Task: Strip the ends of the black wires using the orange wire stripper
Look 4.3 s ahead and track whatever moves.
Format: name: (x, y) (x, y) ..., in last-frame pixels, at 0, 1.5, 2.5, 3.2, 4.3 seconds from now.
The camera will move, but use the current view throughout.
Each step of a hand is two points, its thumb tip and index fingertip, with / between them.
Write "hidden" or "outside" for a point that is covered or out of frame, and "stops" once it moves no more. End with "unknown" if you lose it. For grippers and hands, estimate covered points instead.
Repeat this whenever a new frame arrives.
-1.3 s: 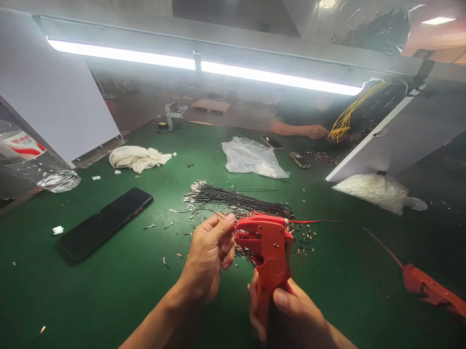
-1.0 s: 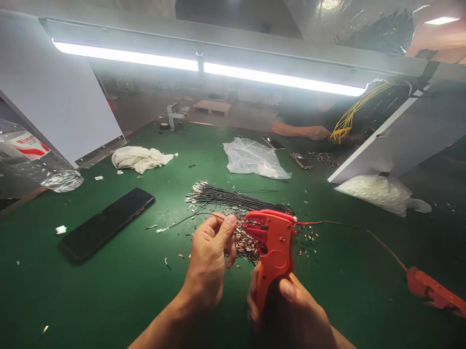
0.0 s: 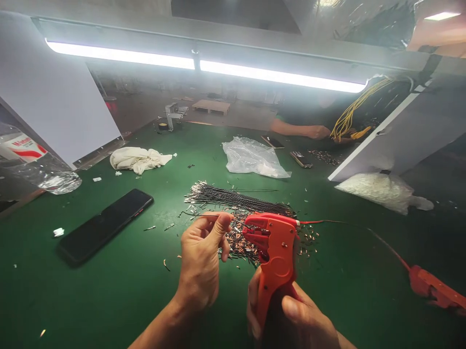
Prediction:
orange wire stripper: (279, 260) (283, 256) (285, 257) (287, 257) (239, 286)
single black wire: (205, 215) (219, 232) (206, 234) (210, 229) (176, 216)
left hand: (237, 214)/(231, 221) (246, 225)/(244, 227) (238, 227)/(246, 227) (241, 226)/(244, 227) (219, 210)/(220, 216)
right hand: (285, 301)/(254, 300) (283, 301)/(255, 297) (280, 293)/(268, 312) (279, 283)/(277, 307) (260, 304)/(263, 275)

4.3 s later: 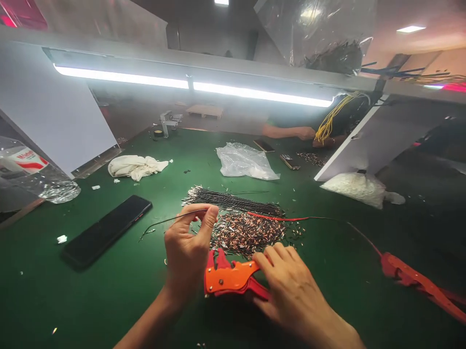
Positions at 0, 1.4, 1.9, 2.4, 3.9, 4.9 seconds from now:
orange wire stripper: (234, 278) (215, 306) stops
single black wire: (177, 217) (179, 226) (177, 226) (166, 233) (198, 289) (180, 266)
left hand: (214, 211)/(215, 216) (210, 222)/(210, 226) (208, 221)/(209, 227) (203, 221)/(202, 221) (230, 249)/(229, 271) (219, 234)/(216, 249)

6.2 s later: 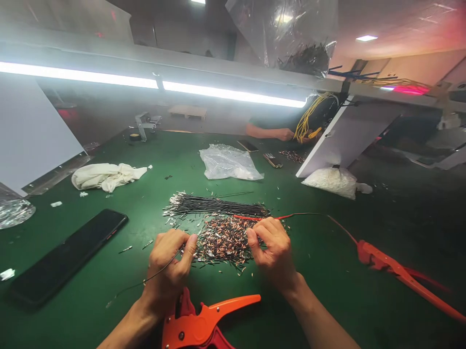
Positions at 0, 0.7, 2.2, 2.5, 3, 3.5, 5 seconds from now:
orange wire stripper: (201, 328) (201, 328) (201, 328) (201, 328) (201, 328) (201, 319) (233, 240)
single black wire: (151, 277) (145, 281) (148, 283) (148, 287) (146, 286) (143, 275) (181, 298)
left hand: (194, 238)/(192, 253) (191, 235)/(191, 248) (185, 233)/(186, 242) (187, 234)/(188, 245) (187, 233)/(187, 243) (179, 227)/(179, 235) (210, 257)/(212, 272)
right hand: (252, 228)/(254, 246) (240, 238)/(244, 254) (328, 266)/(318, 253) (223, 337)/(217, 324) (229, 316)/(222, 298) (208, 344)/(220, 290) (247, 295)/(222, 258)

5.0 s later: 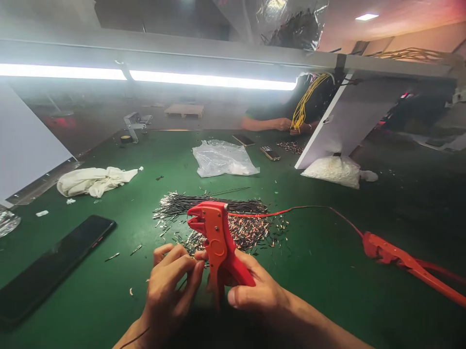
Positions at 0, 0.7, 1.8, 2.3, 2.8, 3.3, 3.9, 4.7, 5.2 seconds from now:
orange wire stripper: (218, 245) (223, 237) (223, 243) (230, 234) (228, 239) (233, 230) (242, 219) (237, 227) (240, 228)
single black wire: (162, 312) (142, 300) (143, 307) (138, 313) (137, 316) (154, 304) (157, 258) (138, 280) (115, 290)
left hand: (197, 263)/(199, 280) (188, 257)/(194, 271) (193, 260)/(192, 283) (185, 260)/(191, 275) (188, 259)/(191, 278) (189, 270)/(193, 287) (187, 254)/(214, 264) (184, 254)/(192, 271) (160, 249)/(170, 264)
right hand: (232, 308)/(206, 266) (237, 294)/(206, 251) (236, 303)/(203, 257) (239, 287)/(210, 245) (242, 299)/(203, 252) (240, 277)/(212, 242) (249, 259)/(225, 230) (249, 274)/(215, 248) (245, 279)/(221, 249)

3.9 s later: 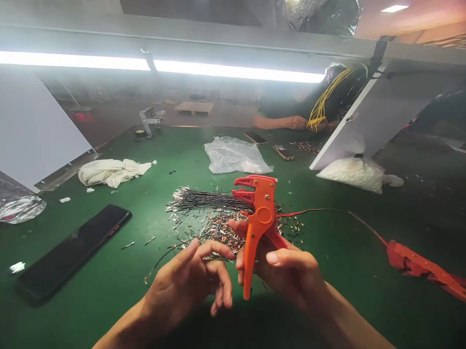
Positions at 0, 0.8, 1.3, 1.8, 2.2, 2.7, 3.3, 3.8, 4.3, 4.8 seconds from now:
orange wire stripper: (263, 215) (258, 223) (261, 224) (243, 238) (245, 231) (319, 162) (251, 257) (257, 256) (260, 269) (258, 268)
single black wire: (175, 248) (157, 268) (136, 276) (128, 285) (153, 311) (168, 289) (135, 290) (156, 308) (148, 308) (174, 295)
left hand: (205, 246)/(231, 259) (200, 247)/(208, 264) (178, 239)/(188, 256) (167, 246)/(177, 264) (189, 262)/(195, 277) (197, 254)/(203, 265) (167, 262)/(176, 274) (183, 266)/(190, 284) (177, 268)/(183, 296) (185, 274)/(183, 301)
right hand: (269, 257)/(244, 225) (271, 273)/(234, 242) (267, 277)/(241, 244) (254, 286)/(226, 263) (256, 274)/(231, 256) (337, 172)/(307, 169) (275, 318)/(236, 279) (278, 322)/(240, 283) (264, 315)/(239, 283) (268, 326)/(245, 308)

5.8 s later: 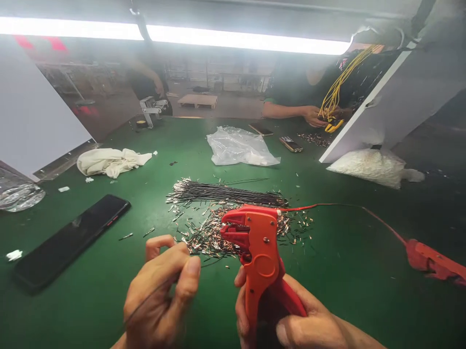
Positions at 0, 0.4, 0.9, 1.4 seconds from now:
orange wire stripper: (264, 264) (253, 272) (248, 283) (254, 261)
single black wire: (157, 289) (159, 292) (179, 317) (183, 315)
left hand: (188, 264)/(189, 293) (198, 269)/(198, 304) (204, 280)/(209, 309) (205, 280)/(209, 312)
right hand: (283, 344)/(242, 287) (266, 344)/(230, 293) (248, 327)/(241, 328) (254, 288)/(246, 303)

